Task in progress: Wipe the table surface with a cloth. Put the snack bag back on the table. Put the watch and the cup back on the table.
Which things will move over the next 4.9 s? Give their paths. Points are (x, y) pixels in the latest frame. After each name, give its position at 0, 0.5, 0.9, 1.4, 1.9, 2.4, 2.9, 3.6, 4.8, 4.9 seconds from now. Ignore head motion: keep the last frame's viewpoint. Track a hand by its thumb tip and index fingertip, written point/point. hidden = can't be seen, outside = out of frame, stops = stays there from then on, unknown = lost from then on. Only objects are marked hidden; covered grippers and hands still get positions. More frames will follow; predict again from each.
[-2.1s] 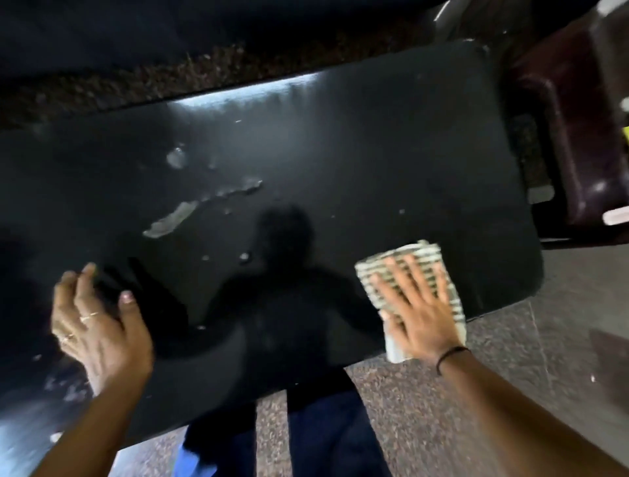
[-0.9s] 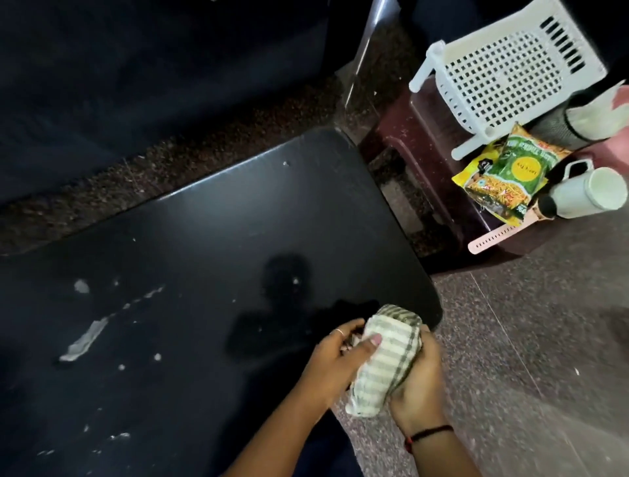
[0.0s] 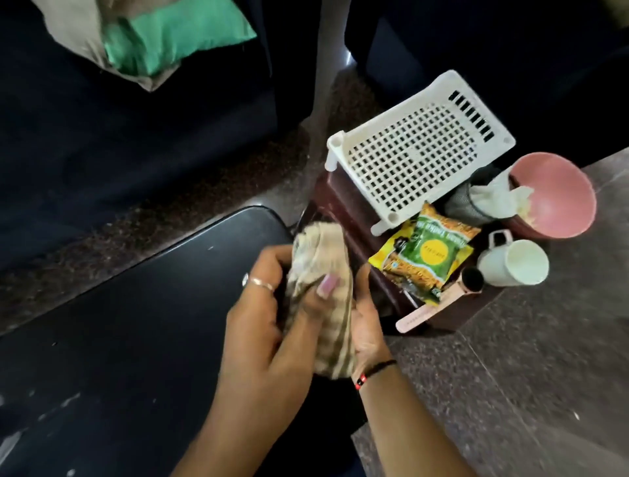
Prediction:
checked cloth: (321, 298) (416, 100) (417, 158) stops
yellow soya chunks bag: (399, 258) (399, 258) (399, 258) (396, 252) (404, 258) (270, 356) (91, 408) (56, 451) stops
green snack bag: (430, 253) (430, 253) (430, 253) (433, 251) (448, 258) (303, 337) (164, 360) (137, 395) stops
left hand: (346, 277)/(335, 264) (367, 103)/(364, 94) (356, 179)/(361, 171) (396, 255)/(388, 255) (407, 270)/(404, 275) (280, 336)/(296, 335) (65, 414)/(71, 403) (41, 417)/(8, 392) (475, 290)/(459, 260) (474, 289)/(456, 264)
right hand: (345, 260)/(294, 269) (452, 78)/(445, 76) (451, 139)/(457, 120) (401, 267)/(453, 247) (411, 263)/(475, 253) (277, 358)/(321, 303) (145, 390)/(169, 331) (168, 368)/(212, 320) (486, 267)/(532, 259) (485, 269)/(533, 260)

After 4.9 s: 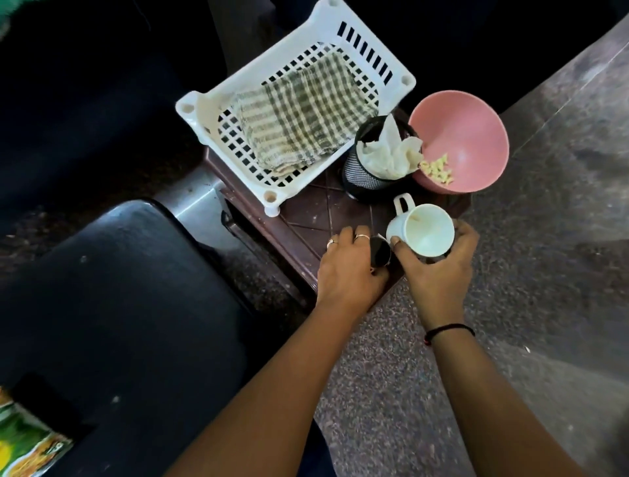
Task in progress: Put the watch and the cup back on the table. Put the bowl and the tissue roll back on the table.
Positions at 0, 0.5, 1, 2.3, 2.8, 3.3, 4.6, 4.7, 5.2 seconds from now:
pink-strapped watch: (378, 252) outside outside outside outside hidden outside stops
white mug: (423, 231) (245, 317) (91, 389) (88, 393) stops
pink bowl: (458, 142) hidden hidden hidden hidden (449, 150) (199, 404) outside outside
black mesh holder with tissue roll: (382, 157) (382, 157) (382, 157) (382, 157) (382, 157) (382, 157) outside outside outside
left hand: (385, 261)/(367, 235) (81, 430)/(28, 416) outside outside outside (281, 281)/(285, 239) outside outside outside
right hand: (394, 238)/(445, 219) (201, 347)/(234, 313) (51, 434)/(74, 386) outside (146, 461)/(166, 441) (434, 190)/(455, 180) (229, 449)/(248, 393) outside/(115, 440) outside

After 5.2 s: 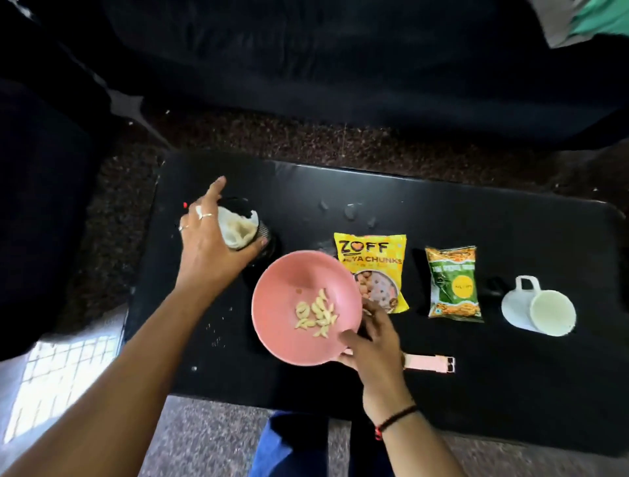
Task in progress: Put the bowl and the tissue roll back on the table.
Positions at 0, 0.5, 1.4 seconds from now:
pink bowl: (307, 308) (256, 321) (254, 323)
black mesh holder with tissue roll: (239, 230) (266, 220) (265, 226)
left hand: (269, 238)/(223, 180) (287, 244)/(266, 175) (288, 250)/(263, 210)
right hand: (337, 336)/(350, 300) (293, 343)/(297, 313) (347, 309)/(349, 306)

